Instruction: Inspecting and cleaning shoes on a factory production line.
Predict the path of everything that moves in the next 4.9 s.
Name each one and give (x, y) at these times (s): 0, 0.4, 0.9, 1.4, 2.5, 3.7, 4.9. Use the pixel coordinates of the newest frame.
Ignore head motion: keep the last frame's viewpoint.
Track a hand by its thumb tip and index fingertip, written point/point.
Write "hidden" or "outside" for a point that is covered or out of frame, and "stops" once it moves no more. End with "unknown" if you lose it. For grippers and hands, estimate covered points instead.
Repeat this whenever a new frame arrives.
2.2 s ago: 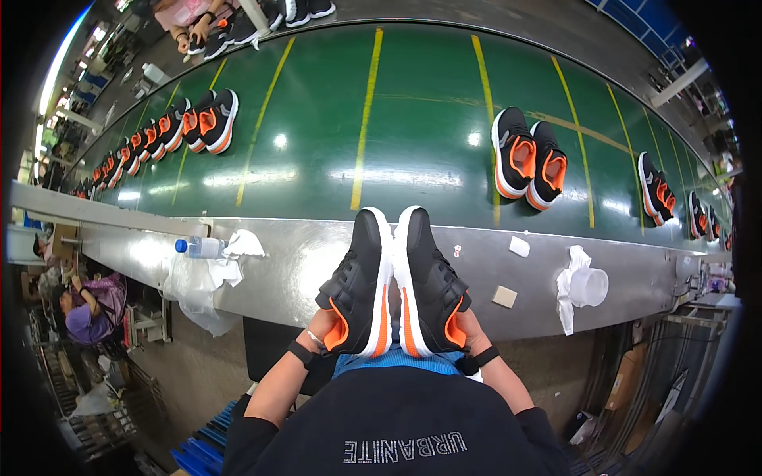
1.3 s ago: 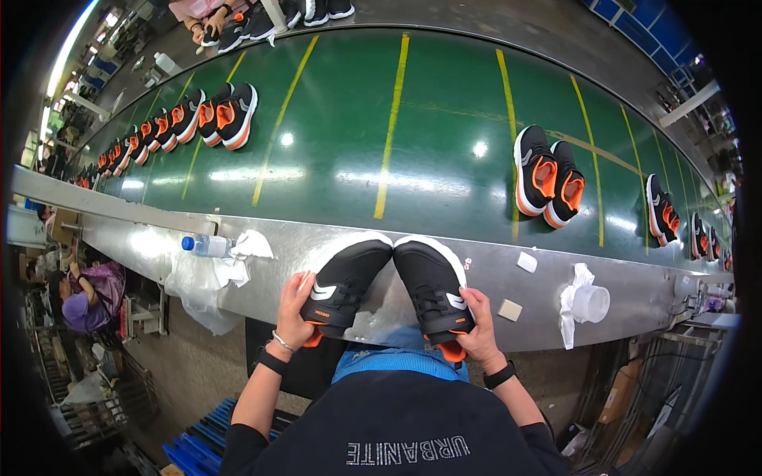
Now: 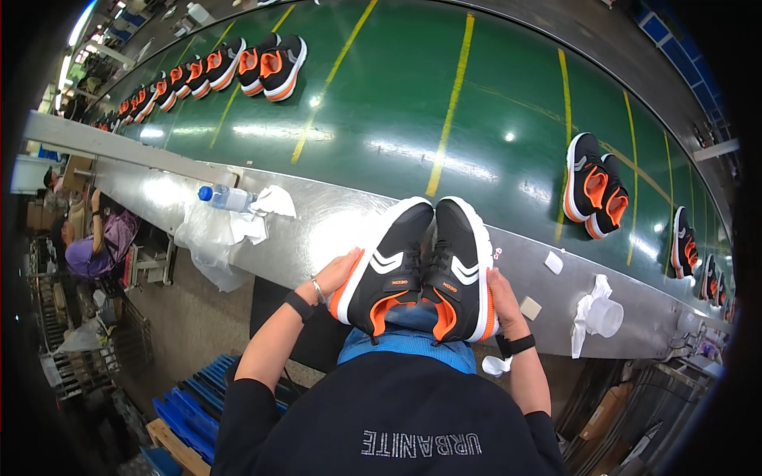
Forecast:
black and orange sneaker: (383, 267) (378, 254) (377, 243) (393, 233) (385, 235) (356, 239) (368, 260)
black and orange sneaker: (461, 269) (463, 260) (462, 251) (455, 247) (460, 248) (489, 257) (489, 257)
white cleaning cloth: (579, 333) (579, 333) (579, 333) (579, 333) (579, 333) (580, 349) (475, 350)
left hand: (356, 247)/(369, 264) (352, 234)/(364, 249) (345, 224)/(366, 230) (361, 222)/(390, 224) (365, 238)/(380, 235) (322, 243)/(314, 228) (403, 290)/(381, 289)
right hand: (495, 266)/(473, 269) (493, 255)/(475, 255) (503, 244)/(474, 241) (492, 241)/(465, 229) (457, 269)/(465, 250) (603, 333)/(601, 330) (474, 344)/(475, 333)

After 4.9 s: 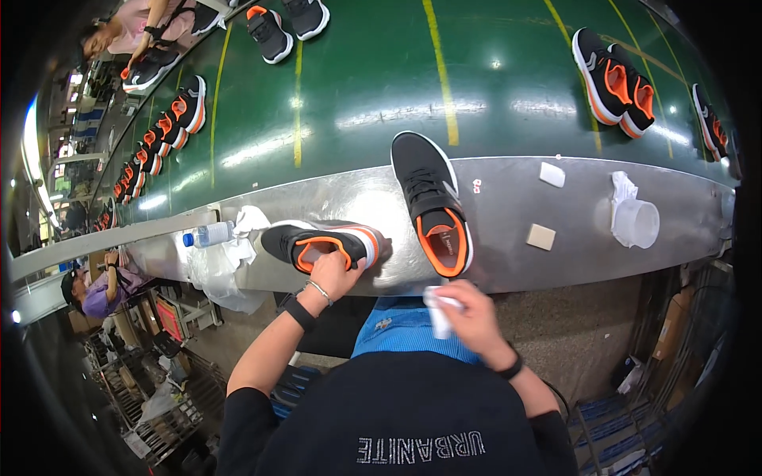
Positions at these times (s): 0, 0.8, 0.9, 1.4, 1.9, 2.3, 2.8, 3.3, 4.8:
black and orange sneaker: (319, 245) (323, 253) (325, 254) (323, 252) (324, 252) (326, 251) (324, 249) (318, 253) (306, 265)
white cleaning cloth: (438, 312) (376, 241) (380, 245) (374, 246) (383, 254) (386, 255) (377, 240) (361, 239) (381, 273)
left hand: (364, 262)/(345, 268) (365, 264)/(366, 259) (365, 266)/(366, 261) (364, 265)/(366, 261) (364, 266)/(365, 262) (363, 266)/(365, 258) (363, 266)/(365, 258) (362, 267)/(363, 260) (311, 300)/(316, 285)
right hand: (441, 304)/(437, 292) (379, 241)/(375, 233) (382, 247)/(379, 239) (379, 251)/(371, 240) (380, 253)/(375, 245) (379, 250)/(377, 242) (375, 241)/(371, 232) (362, 238)/(358, 234) (379, 254)/(380, 247)

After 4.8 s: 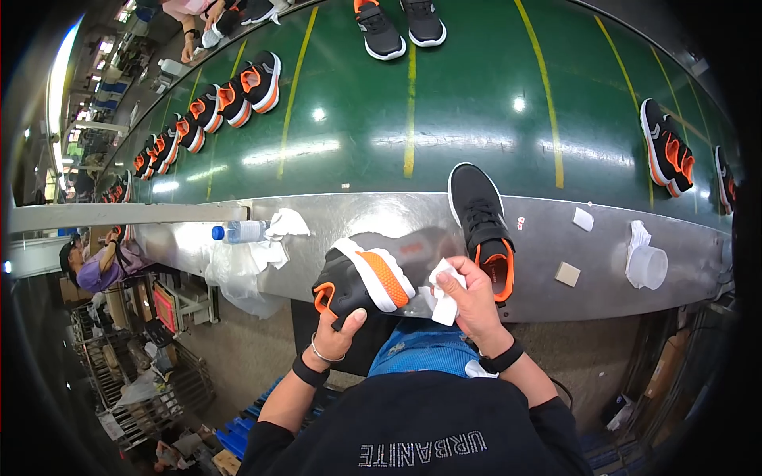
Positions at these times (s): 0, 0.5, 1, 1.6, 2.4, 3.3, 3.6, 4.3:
black and orange sneaker: (361, 277) (359, 279) (354, 275) (371, 277) (427, 235) (442, 235) (446, 217) (443, 188)
black and orange sneaker: (482, 228) (482, 228) (482, 228) (482, 228) (482, 228) (484, 222) (495, 209) (525, 200)
white cleaning cloth: (445, 293) (435, 306) (437, 307) (434, 279) (535, 257) (524, 270) stops
left hand: (362, 313)/(367, 298) (384, 334)/(390, 315) (384, 344)/(388, 333) (379, 359)/(390, 350) (407, 308)/(416, 297) (412, 201)/(424, 209) (421, 177)/(443, 196) (405, 189)/(436, 184)
right hand: (441, 274)/(439, 268) (422, 296)/(424, 290) (422, 297)/(427, 291) (422, 277)/(426, 274) (531, 266)/(545, 247) (504, 200)/(486, 222) (521, 184)/(496, 209) (552, 219)/(524, 204)

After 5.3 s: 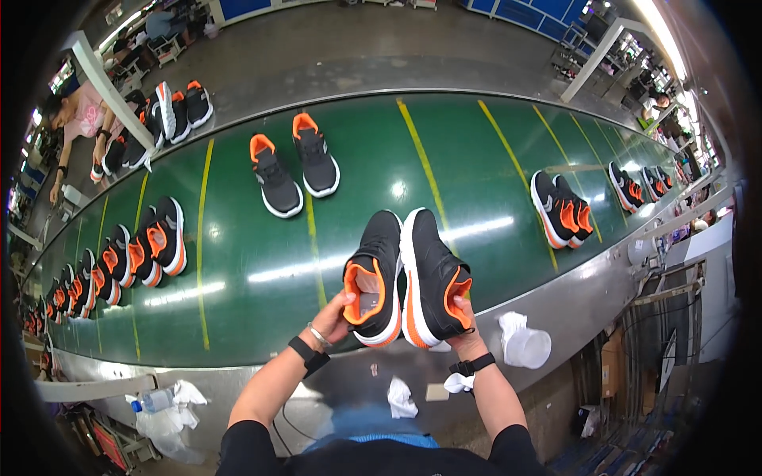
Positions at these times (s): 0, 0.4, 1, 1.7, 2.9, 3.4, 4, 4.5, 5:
black and orange sneaker: (375, 280) (387, 236) (406, 248) stops
black and orange sneaker: (432, 278) (430, 236) (446, 247) stops
black and orange sneaker: (145, 251) (145, 251) (145, 251) (159, 274) (268, 390) (273, 392) (262, 395) (259, 399) (259, 400)
black and orange sneaker: (168, 237) (168, 237) (168, 237) (182, 256) (313, 392) (317, 397) (304, 402) (302, 405) (309, 403)
left hand: (354, 296)/(367, 284) (396, 258)/(378, 240) (222, 264)/(209, 247) (192, 290)/(181, 271) (272, 417)/(278, 403) (274, 409)/(282, 399) (264, 418)/(267, 403) (252, 413)/(260, 404) (254, 417)/(259, 411)
right hand: (457, 296)/(440, 287) (448, 249)/(443, 246) (401, 339)/(398, 326) (333, 404)/(332, 392) (346, 403)/(336, 392) (351, 402)/(340, 394) (340, 410)/(331, 394) (342, 411)/(337, 394) (348, 410)/(342, 394)

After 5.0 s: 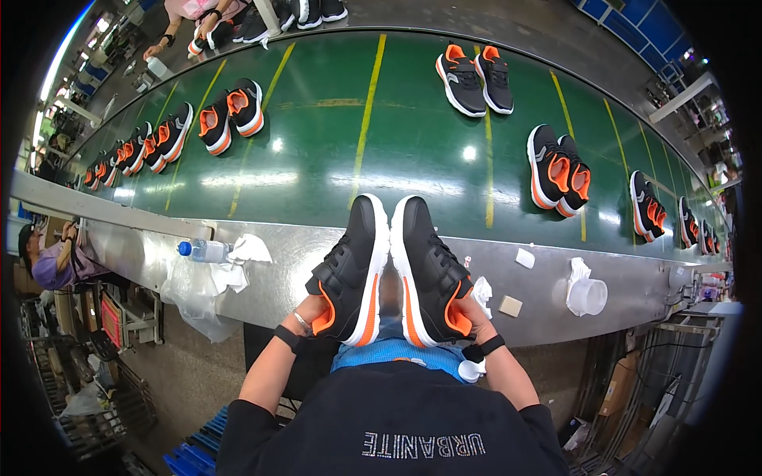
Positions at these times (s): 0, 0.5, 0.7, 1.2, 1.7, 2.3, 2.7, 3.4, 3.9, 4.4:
white cleaning cloth: (482, 294) (482, 294) (482, 294) (477, 296) (392, 254) (400, 299) (407, 285) (428, 362) (428, 355) (585, 342)
black and orange sneaker: (354, 271) (361, 276) (354, 275) (365, 275) (365, 275) (363, 273) (365, 272) (366, 279) (395, 281) (395, 281)
black and orange sneaker: (427, 273) (416, 280) (409, 282) (420, 272) (420, 272) (420, 272) (415, 274) (417, 281) (412, 277) (406, 273)
left hand: (337, 291)/(344, 286) (349, 300)/(350, 292) (336, 297)/(332, 285) (326, 299)/(326, 284) (366, 281)/(346, 256) (366, 280)/(346, 254) (399, 252)/(412, 231) (400, 265)/(408, 231) (405, 308)/(385, 281) (406, 300)/(382, 282)
right hand: (447, 298)/(441, 283) (430, 301)/(433, 288) (421, 300)/(423, 287) (478, 288)/(483, 280) (383, 270)/(378, 261) (400, 307)/(395, 298) (417, 285)/(414, 280) (432, 361)/(430, 356) (425, 354)/(427, 347) (590, 324)/(591, 321)

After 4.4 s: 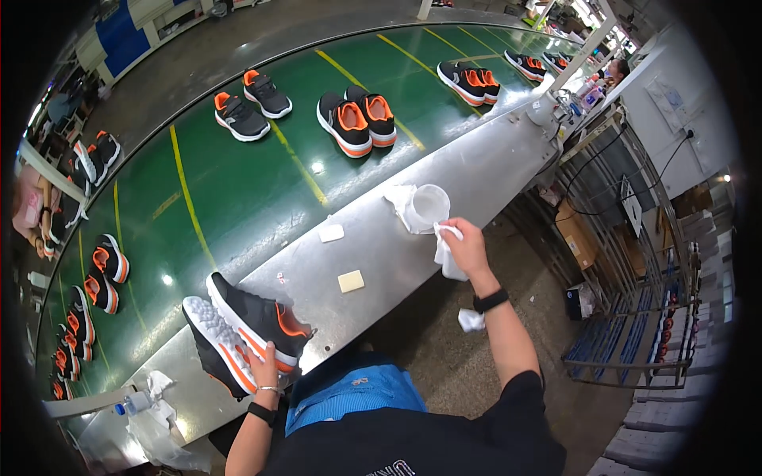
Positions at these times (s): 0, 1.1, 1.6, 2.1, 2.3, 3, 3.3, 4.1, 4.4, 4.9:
white cleaning cloth: (449, 252) (469, 209) (339, 317) (341, 329) (349, 337) (342, 345) (339, 342) (332, 347) stops
black and orange sneaker: (260, 321) (273, 305) (286, 287) (270, 291) (275, 298) (317, 327) (314, 324) (312, 322) stops
left hand: (270, 342)/(251, 341) (275, 316)/(288, 314) (296, 301)/(306, 300) (298, 314)/(297, 313) (290, 313)/(297, 312) (305, 334)/(325, 328) (303, 331)/(322, 325) (301, 333)/(318, 325) stops
right hand: (443, 232)/(443, 229) (468, 202)/(467, 194) (334, 315)/(336, 308) (333, 326)/(335, 323) (342, 331)/(343, 327) (344, 352)/(338, 346) (343, 348)/(336, 344) (339, 353)/(327, 349) stops

